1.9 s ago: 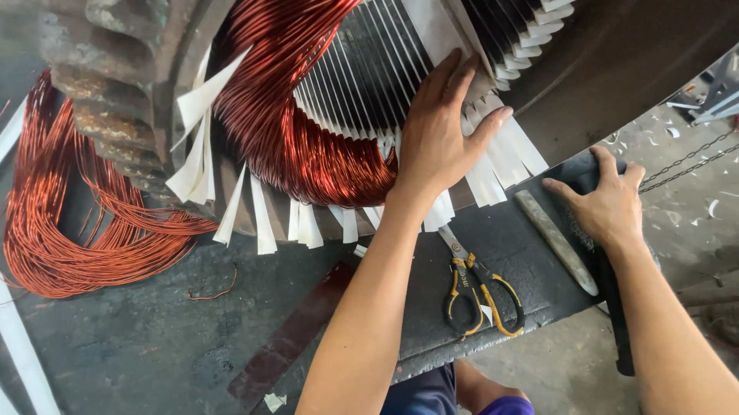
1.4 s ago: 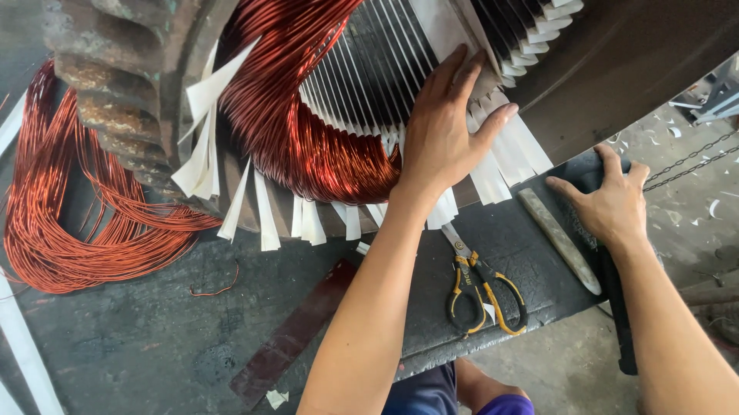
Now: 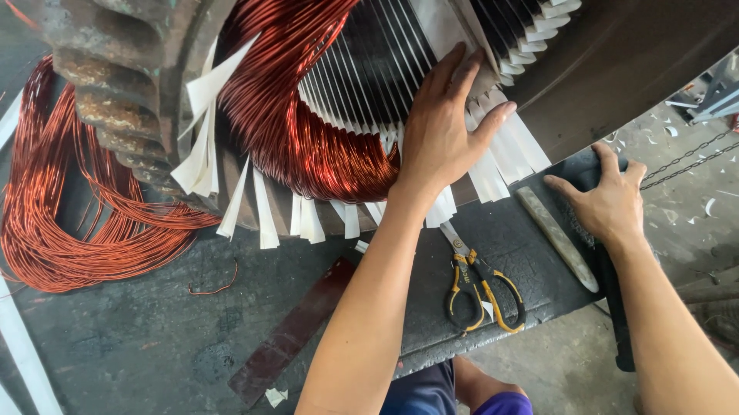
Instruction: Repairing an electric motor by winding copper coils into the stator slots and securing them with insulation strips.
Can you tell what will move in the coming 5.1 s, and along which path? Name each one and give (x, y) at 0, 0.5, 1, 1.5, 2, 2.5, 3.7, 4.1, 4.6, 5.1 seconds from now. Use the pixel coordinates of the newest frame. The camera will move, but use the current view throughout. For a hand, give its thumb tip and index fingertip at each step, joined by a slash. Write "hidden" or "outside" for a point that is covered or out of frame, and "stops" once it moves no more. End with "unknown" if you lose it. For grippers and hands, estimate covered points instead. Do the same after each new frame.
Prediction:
copper wire coil bundle: hidden hidden (428, 13) (428, 13) (428, 13) (471, 134) (544, 47) (539, 42) (510, 53) (489, 60)
wide white insulation strip: (438, 25) (438, 25) (438, 25) (438, 25) (438, 25) (438, 25) (435, 9) (395, 59) (416, 215) (386, 277)
wide white insulation strip: (472, 32) (472, 32) (472, 32) (472, 32) (472, 32) (472, 32) (458, 11) (422, 36) (488, 225) (447, 360)
left hand: (511, 105)/(481, 54) (512, 105)/(478, 47) (513, 107)/(478, 40) (399, 36)/(370, 22) (476, 64)/(469, 49) (419, 64)/(415, 41) (475, 81)/(477, 62) (475, 111)/(480, 108) (431, 347)/(436, 338) (343, 409)/(336, 381)
right hand: (548, 176)/(593, 146) (547, 176)/(593, 146) (548, 176)/(593, 146) (577, 159)/(623, 133) (549, 143)/(553, 82) (500, 123)/(503, 138) (535, 110)/(511, 120) (526, 109)/(515, 135) (514, 119)/(509, 138) (508, 125)/(526, 151)

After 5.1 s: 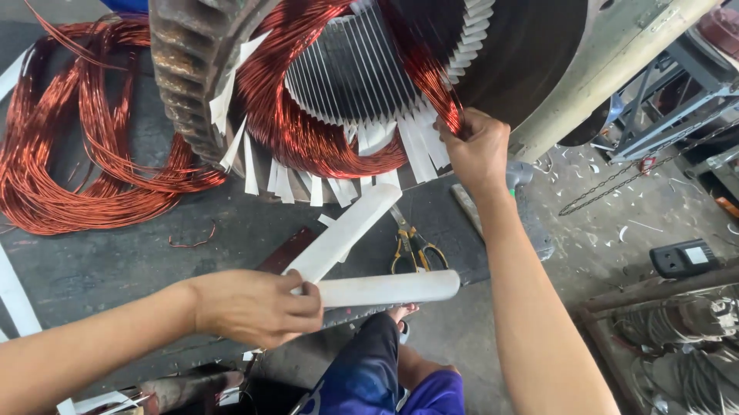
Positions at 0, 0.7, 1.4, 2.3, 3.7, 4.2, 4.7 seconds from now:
copper wire coil bundle: (430, 78) (423, 85) (428, 81) (417, 93) (410, 92) (403, 95) (398, 101)
wide white insulation strip: (343, 234) (298, 230) (334, 281) (371, 121) (322, 52) (320, 32) (314, 28)
wide white insulation strip: (385, 288) (336, 277) stops
left hand: (301, 332)/(297, 314) (241, 317)/(264, 320) (230, 259)/(290, 254) (336, 181)/(342, 137) (325, 73)/(316, 51) (323, 66)/(327, 64) (335, 72)/(329, 43)
right hand: (440, 124)/(451, 143) (440, 128)/(448, 140) (438, 126)/(451, 144) (439, 133)/(445, 137) (434, 126)/(439, 131) (433, 122)/(439, 137) (439, 128)/(436, 136)

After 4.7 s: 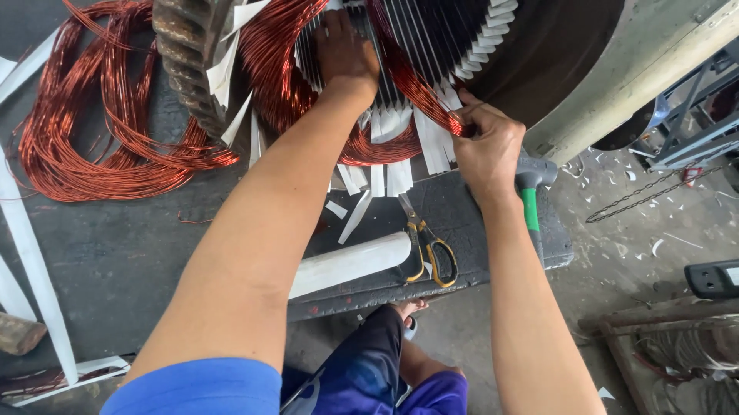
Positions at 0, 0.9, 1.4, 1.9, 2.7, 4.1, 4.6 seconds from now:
copper wire coil bundle: (416, 88) (428, 83) (435, 89) (440, 78) (445, 75) (431, 86) (430, 90)
wide white insulation strip: (335, 9) (338, 24) (347, 58) stops
wide white insulation strip: (342, 265) (342, 265) (330, 270) (404, 141) (397, 146) (401, 152) (399, 144)
left hand: (356, 58)/(351, 27) (373, 77)/(365, 74) (343, 286)/(339, 250) (419, 184)/(389, 147) (424, 172)/(383, 146) (425, 168)/(381, 146) (419, 158)/(378, 139)
right hand: (458, 119)/(454, 127) (457, 116)/(462, 134) (455, 122)/(465, 135) (458, 126)/(464, 129) (458, 125)/(464, 126) (453, 126)/(466, 133) (457, 130)/(467, 135)

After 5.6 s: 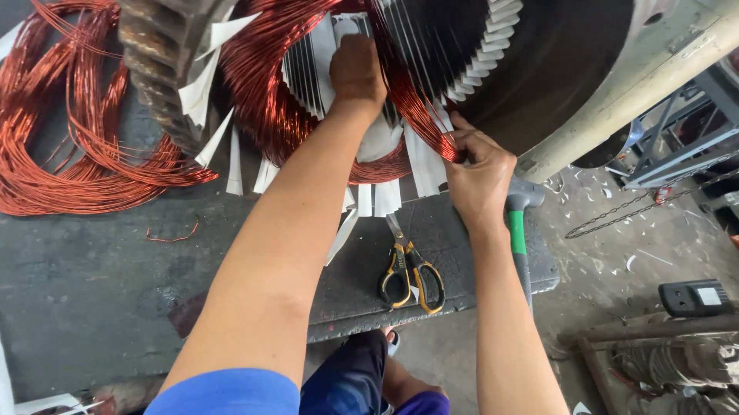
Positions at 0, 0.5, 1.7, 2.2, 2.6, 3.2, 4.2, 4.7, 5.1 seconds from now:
copper wire coil bundle: (413, 106) (411, 109) (412, 116) (413, 108) (409, 108) (404, 121) (412, 154) (403, 162) (409, 168)
wide white insulation strip: (367, 92) (358, 76) (348, 75) (355, 63) (361, 70) (360, 70) (374, 78) stops
left hand: (362, 74)/(371, 68) (365, 82)/(365, 61) (346, 48)/(356, 61) (359, 77)/(353, 33) (365, 66)/(356, 62) (376, 108)/(360, 76) (436, 172)/(385, 163) (414, 169)/(376, 169) (422, 174)/(388, 156)
right hand: (446, 147)/(444, 155) (439, 142)/(442, 152) (441, 143)/(448, 154) (448, 144)/(444, 148) (449, 145)/(444, 147) (442, 141)/(447, 158) (415, 158)/(444, 165) (409, 165)/(428, 166) (414, 168)/(436, 168)

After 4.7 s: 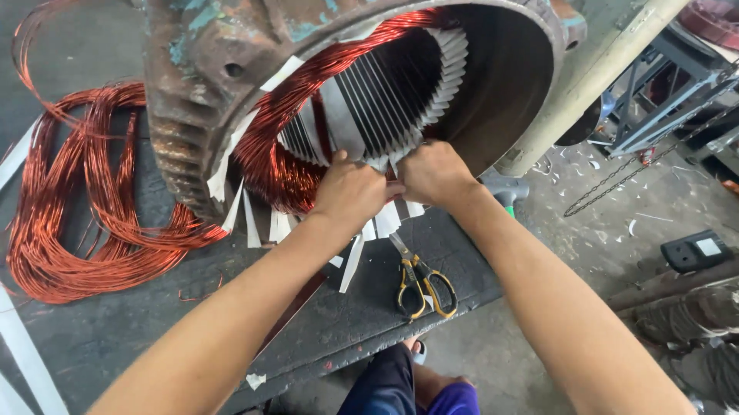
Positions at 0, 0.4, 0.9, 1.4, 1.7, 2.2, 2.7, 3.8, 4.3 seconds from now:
copper wire coil bundle: (390, 184) (396, 190) (406, 190) (410, 191) (409, 193) (407, 189) (377, 187) (375, 170) (370, 179)
left hand: (401, 189)/(368, 195) (408, 194)/(376, 182) (404, 204)/(384, 194) (421, 198)/(401, 201) (421, 199)/(400, 198) (415, 200)/(387, 205) (372, 191)/(366, 195) (339, 162)/(384, 166) (348, 167)/(391, 175)
right hand: (396, 185)/(414, 182) (401, 188)/(421, 184) (416, 185)/(429, 178) (413, 191)/(434, 191) (404, 199)/(427, 185) (417, 195)/(428, 179) (407, 200)/(423, 187) (407, 185)/(417, 186) (414, 183)/(424, 187)

